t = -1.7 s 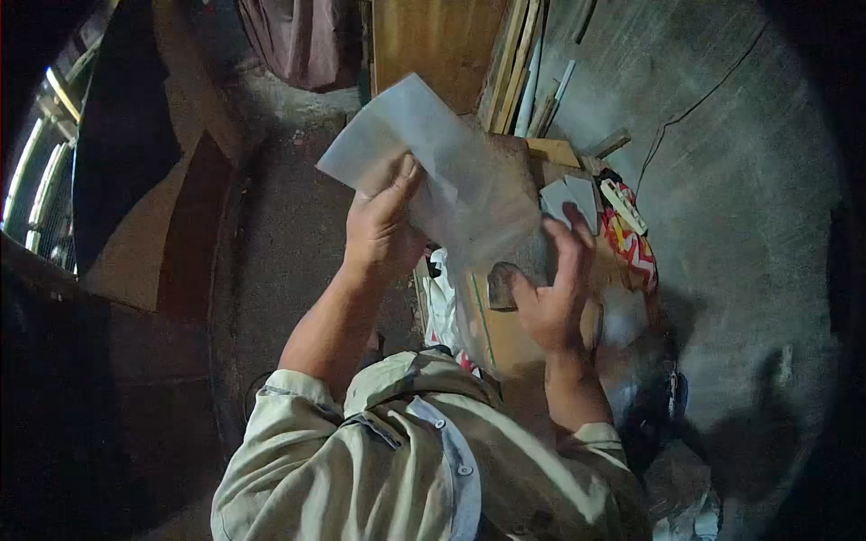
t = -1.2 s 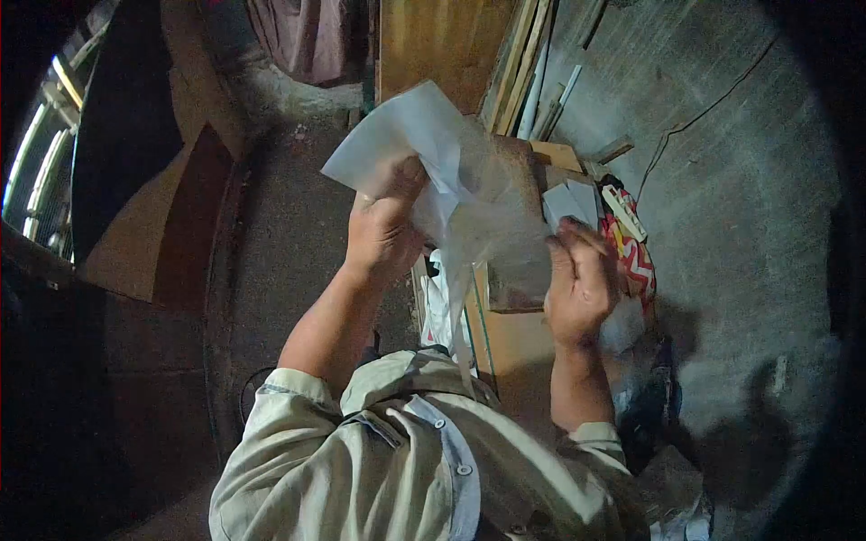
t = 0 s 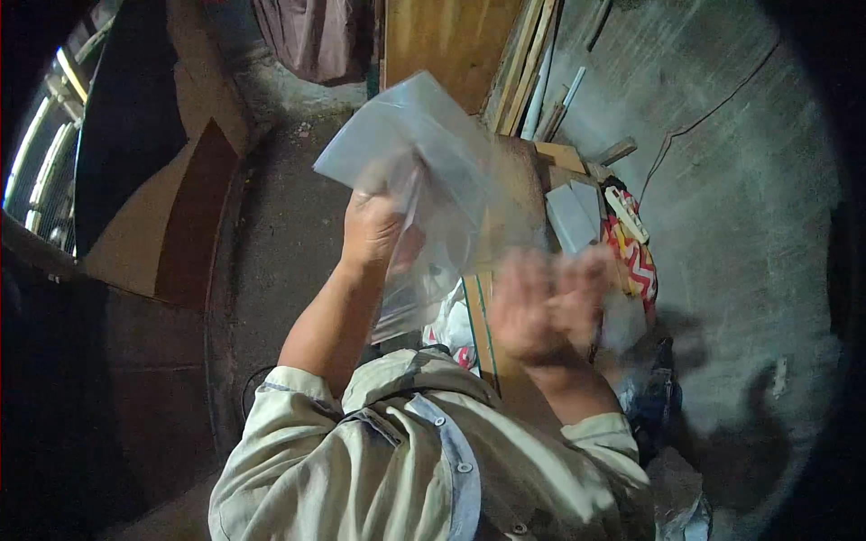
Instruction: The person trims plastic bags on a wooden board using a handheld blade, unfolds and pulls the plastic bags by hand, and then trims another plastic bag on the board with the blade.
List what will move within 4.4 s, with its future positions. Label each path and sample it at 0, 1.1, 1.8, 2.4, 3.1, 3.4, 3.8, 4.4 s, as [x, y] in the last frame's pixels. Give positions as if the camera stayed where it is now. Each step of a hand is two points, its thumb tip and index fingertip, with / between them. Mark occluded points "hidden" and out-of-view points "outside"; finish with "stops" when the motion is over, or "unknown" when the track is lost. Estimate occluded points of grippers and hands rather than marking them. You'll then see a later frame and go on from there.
stack of translucent plastic bags: [430, 203] [441, 209] [443, 221] [469, 246] [506, 291] [522, 273] [520, 274] [527, 272]
left hand: [405, 170]/[401, 149] [415, 158]/[425, 153] [372, 159]/[391, 155] [385, 194]/[391, 190] [432, 252]/[434, 251] [462, 238]/[464, 239] [462, 247]/[468, 245] [494, 230]/[498, 222]
right hand: [496, 263]/[502, 240] [482, 300]/[499, 265] [529, 308]/[532, 286] [559, 314]/[560, 301] [589, 320]/[589, 316] [593, 295]/[593, 295] [576, 300]/[576, 292] [577, 316]/[580, 305]

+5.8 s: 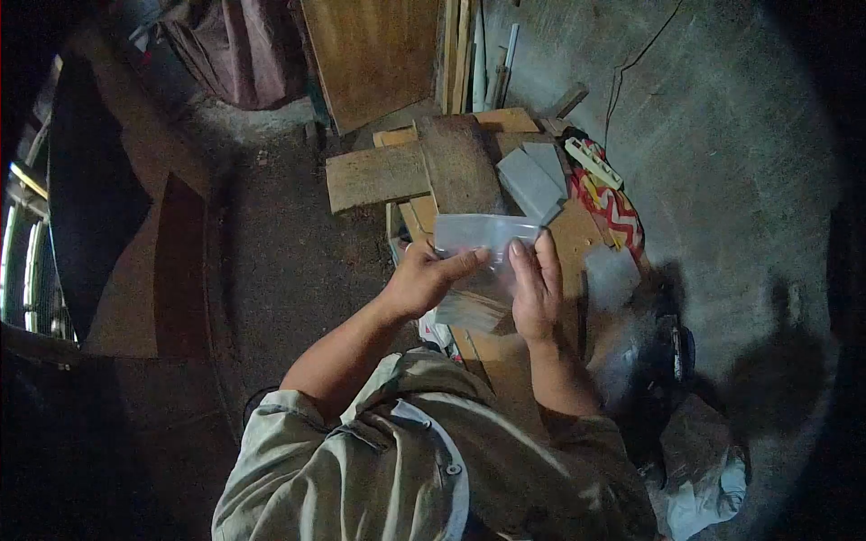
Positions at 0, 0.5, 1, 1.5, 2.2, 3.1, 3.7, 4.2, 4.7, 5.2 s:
stack of translucent plastic bags: [484, 264] [484, 267] [474, 275] [468, 260] [466, 355] [459, 331] [462, 309] [458, 309] [462, 302] [455, 302]
left hand: [482, 253]/[488, 249] [479, 253]/[488, 256] [463, 261]/[474, 258] [472, 311]/[477, 294] [432, 272]/[434, 258] [434, 337]/[450, 317] [448, 317]/[455, 308] [447, 312]/[457, 316] [445, 309]/[454, 307] [450, 308]/[455, 306]
right hand: [518, 242]/[509, 238] [519, 242]/[510, 244] [513, 243]/[502, 239] [524, 226]/[513, 214] [567, 378]/[557, 371] [509, 296]/[498, 292] [511, 297]/[505, 285] [505, 301]/[502, 286] [491, 294]/[489, 281] [481, 295]/[479, 277]

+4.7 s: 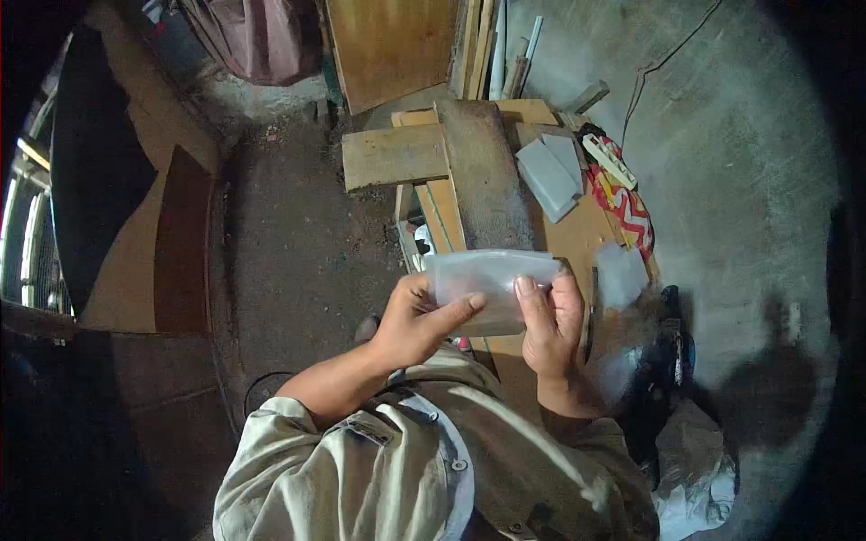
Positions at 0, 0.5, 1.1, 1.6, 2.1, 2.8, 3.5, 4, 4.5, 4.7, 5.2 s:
stack of translucent plastic bags: [492, 288] [483, 288] [445, 254] [429, 235] [458, 270] [500, 289] [498, 269] [498, 227] [491, 209] stops
left hand: [476, 295]/[482, 293] [478, 294]/[482, 292] [428, 233]/[428, 220] [400, 214]/[404, 198] [448, 261]/[451, 257] [497, 279]/[496, 277] [495, 258]/[495, 262] [489, 213]/[479, 209] [509, 220]/[507, 199] stops
right hand: [522, 282]/[520, 269] [511, 283]/[510, 264] [487, 307]/[505, 274] [481, 316]/[489, 296] [520, 293]/[522, 265] [527, 261]/[522, 263] [523, 239]/[524, 242] [517, 193]/[519, 198] [507, 179]/[508, 184] stops

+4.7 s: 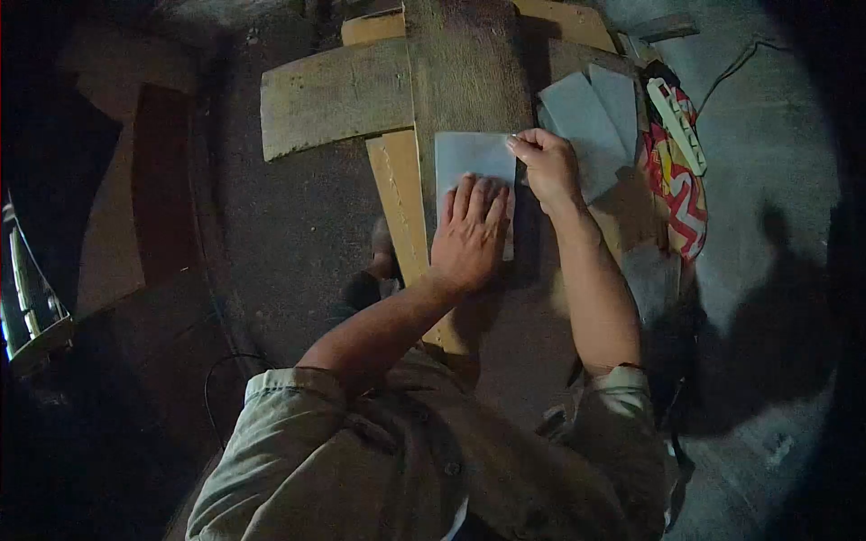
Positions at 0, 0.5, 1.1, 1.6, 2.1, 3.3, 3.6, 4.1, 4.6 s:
wooden-handled blade: hidden hidden hidden [611, 311] [663, 279] [535, 181] [494, 159] [554, 166] [540, 186]
right hand: [510, 140]/[514, 145] [509, 135]/[513, 141] [629, 217]/[626, 213] [595, 303]/[616, 299] [708, 307]/[685, 255] [649, 281]/[549, 189] [621, 236]/[512, 157] [658, 239]/[566, 158] [657, 279]/[554, 189]

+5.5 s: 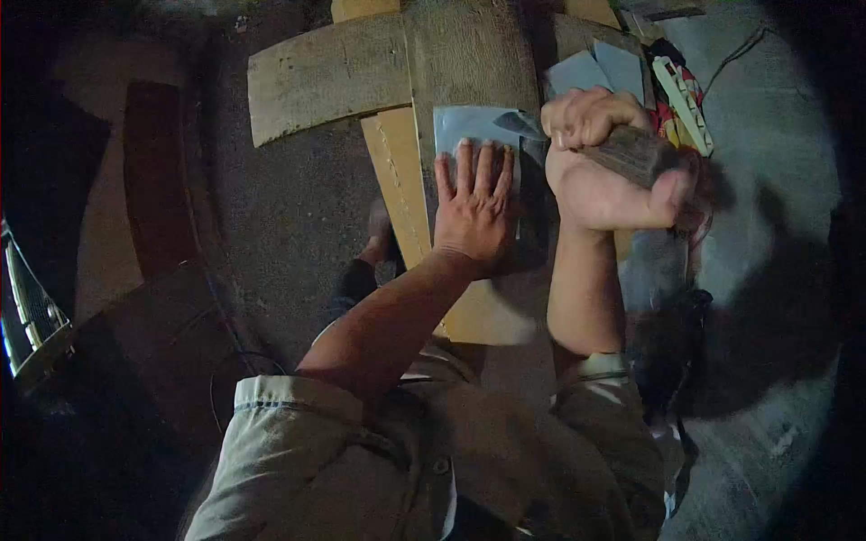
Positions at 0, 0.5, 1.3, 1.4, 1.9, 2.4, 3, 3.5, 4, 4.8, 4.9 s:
wooden-handled blade: [589, 142] [606, 148] [547, 155] [566, 159] [603, 165] [588, 174] [525, 178] [567, 191] [597, 193] [551, 205] [570, 207]
left hand: [512, 198]/[506, 150] [511, 202]/[506, 155] [507, 204]/[505, 159] [508, 203]/[507, 157] [512, 203]/[508, 161] [503, 228]/[509, 191] stops
right hand: [692, 208]/[593, 142] [697, 211]/[608, 137] [674, 242]/[554, 163] [684, 240]/[569, 161] [703, 244]/[604, 162] [665, 241]/[576, 166] [655, 265]/[535, 180] [675, 288]/[585, 206] [690, 275]/[609, 200] [644, 293]/[544, 198] [680, 285]/[573, 205]

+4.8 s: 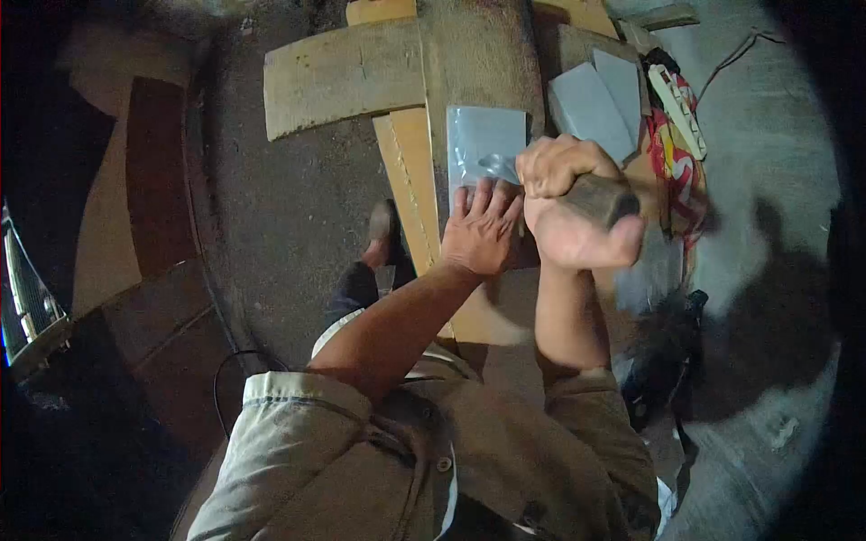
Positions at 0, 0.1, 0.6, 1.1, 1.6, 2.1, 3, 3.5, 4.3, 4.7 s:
wooden-handled blade: [562, 187] [578, 189] [611, 195] [597, 205] [541, 207] [585, 226] [557, 251] [549, 232] [602, 227] [596, 241]
left hand: [511, 228]/[517, 193] [511, 226]/[516, 190] [512, 226]/[517, 190] [505, 243]/[513, 212] [503, 244]/[510, 213] [503, 243]/[514, 212] [504, 250]/[515, 225] [504, 249]/[517, 220] [504, 249]/[517, 227] [497, 289]/[507, 248]
right hand: [648, 262]/[554, 183] [680, 256]/[581, 189] [694, 271]/[615, 203] [663, 264]/[588, 202] [649, 264]/[548, 208] [664, 315]/[587, 230] [650, 325]/[558, 254] [641, 281]/[556, 221] [675, 278]/[605, 228] [670, 301]/[602, 239]

